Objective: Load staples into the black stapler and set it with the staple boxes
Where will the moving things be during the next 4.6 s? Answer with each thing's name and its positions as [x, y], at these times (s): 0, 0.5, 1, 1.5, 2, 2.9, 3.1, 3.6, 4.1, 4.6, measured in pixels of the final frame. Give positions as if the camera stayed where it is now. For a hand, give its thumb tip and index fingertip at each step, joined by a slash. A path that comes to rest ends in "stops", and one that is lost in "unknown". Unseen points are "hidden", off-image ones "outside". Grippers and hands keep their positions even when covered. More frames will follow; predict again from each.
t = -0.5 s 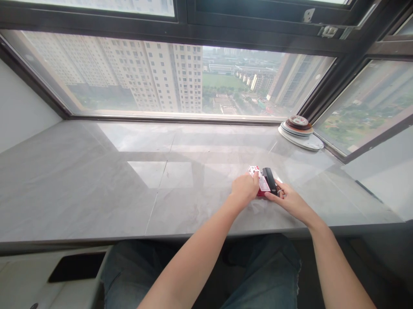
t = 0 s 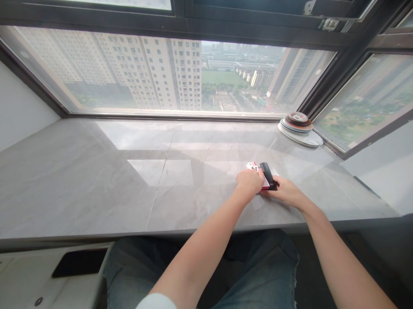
right hand: [262, 192]/[264, 186] [264, 191]/[264, 184] [264, 191]/[264, 185] [265, 189]/[264, 184] [265, 190]/[264, 184] [213, 199]/[211, 182] stops

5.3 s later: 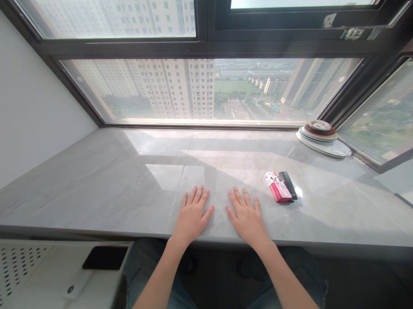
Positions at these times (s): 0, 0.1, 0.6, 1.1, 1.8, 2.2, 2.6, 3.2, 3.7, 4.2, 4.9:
black stapler: [288, 185] [288, 185] [288, 185] [288, 185] [288, 184] [245, 187] [220, 188] [234, 193] [234, 193] [232, 193] [229, 196]
small white staple box: [271, 178] [271, 178] [271, 178] [271, 178] [271, 178] [235, 178] [201, 179] [203, 176] stops
red staple box: [281, 194] [281, 194] [281, 194] [281, 194] [281, 194] [236, 195] [202, 192] [199, 195] [199, 195] [199, 195] [204, 192]
red staple box: hidden hidden hidden hidden hidden hidden hidden hidden hidden [178, 183] [173, 198]
left hand: [212, 206]/[211, 190] [212, 206]/[211, 190] [211, 206]/[211, 190] [212, 206]/[211, 189] [212, 205]/[211, 189] [210, 203]/[209, 189] [208, 193]/[198, 178] [185, 177]/[180, 169] [183, 176]/[181, 167] [183, 183]/[180, 177] [207, 196]/[207, 185]

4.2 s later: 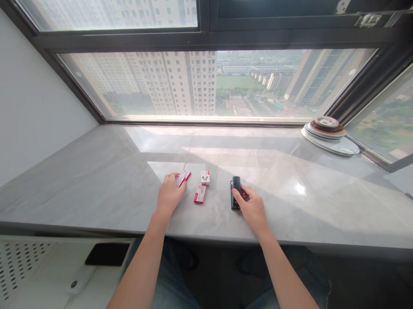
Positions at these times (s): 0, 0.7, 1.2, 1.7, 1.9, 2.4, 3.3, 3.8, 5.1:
black stapler: [236, 192] [232, 196] [217, 191] [226, 187] [229, 188] [229, 188] [229, 188] [229, 188] hidden
red staple box: [200, 194] [206, 191] [216, 207] [216, 205] [216, 205] [220, 205] [213, 205] [216, 205] [220, 203]
red staple box: [179, 181] [173, 196] stops
left hand: [184, 181]/[181, 174] [209, 195]/[209, 184] [218, 217]/[220, 199] [214, 212]/[215, 195] [212, 213]/[214, 200] [212, 213]/[210, 204] [211, 212]/[212, 198] [210, 211]/[209, 201] [222, 206]/[217, 192]
right hand: [236, 190]/[237, 186] [234, 196]/[232, 188] [219, 191]/[216, 182] [253, 175]/[246, 175] [260, 183]/[255, 187] [227, 201]/[232, 210] [208, 190]/[210, 191] [224, 207]/[224, 209] unknown

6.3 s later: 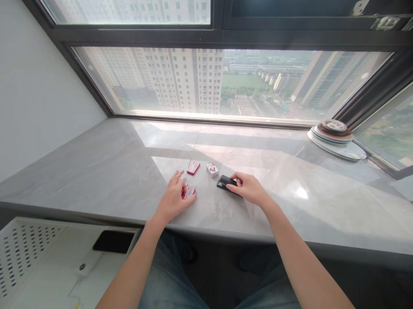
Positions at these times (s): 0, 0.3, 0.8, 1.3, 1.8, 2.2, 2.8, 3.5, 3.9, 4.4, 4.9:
black stapler: [228, 184] [229, 184] [235, 187] [222, 182] [210, 183] [174, 174] [176, 168] [175, 174] stops
small white staple box: [212, 169] [212, 169] [212, 169] [212, 171] [202, 173] [168, 166] stops
red staple box: [190, 192] [195, 183] [212, 187] hidden hidden hidden hidden [165, 180] stops
red staple box: [193, 167] [195, 167] [202, 171] [198, 172] [195, 172] [180, 170] [162, 167] stops
red staple box: [183, 191] hidden hidden hidden hidden hidden [156, 179] stops
left hand: [193, 194]/[189, 192] [200, 185]/[196, 164] [216, 186]/[209, 169] [216, 184]/[213, 169] [203, 186]/[206, 177] [167, 177]/[172, 169] [181, 180]/[186, 172] [226, 199]/[226, 183] [224, 197]/[219, 180] stops
right hand: [230, 187]/[232, 184] [231, 187]/[233, 184] [232, 182]/[231, 184] [220, 178]/[219, 178] [209, 183]/[206, 179] [171, 175]/[172, 174] [232, 194]/[230, 180] [238, 199]/[237, 184] [236, 198]/[237, 183] unknown

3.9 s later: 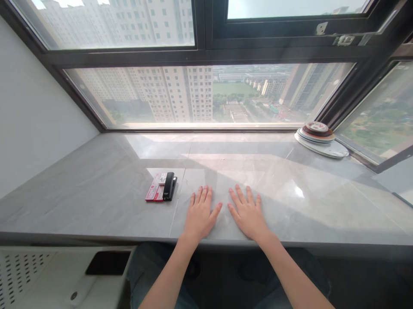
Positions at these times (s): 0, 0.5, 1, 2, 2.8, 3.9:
black stapler: [170, 186] [170, 186] [170, 186] [170, 186] [170, 186] [181, 183]
left hand: [219, 205]/[213, 188] [218, 205]/[213, 189] [219, 205]/[212, 189] [217, 205]/[213, 189] [217, 205]/[214, 190] [210, 213]/[216, 211]

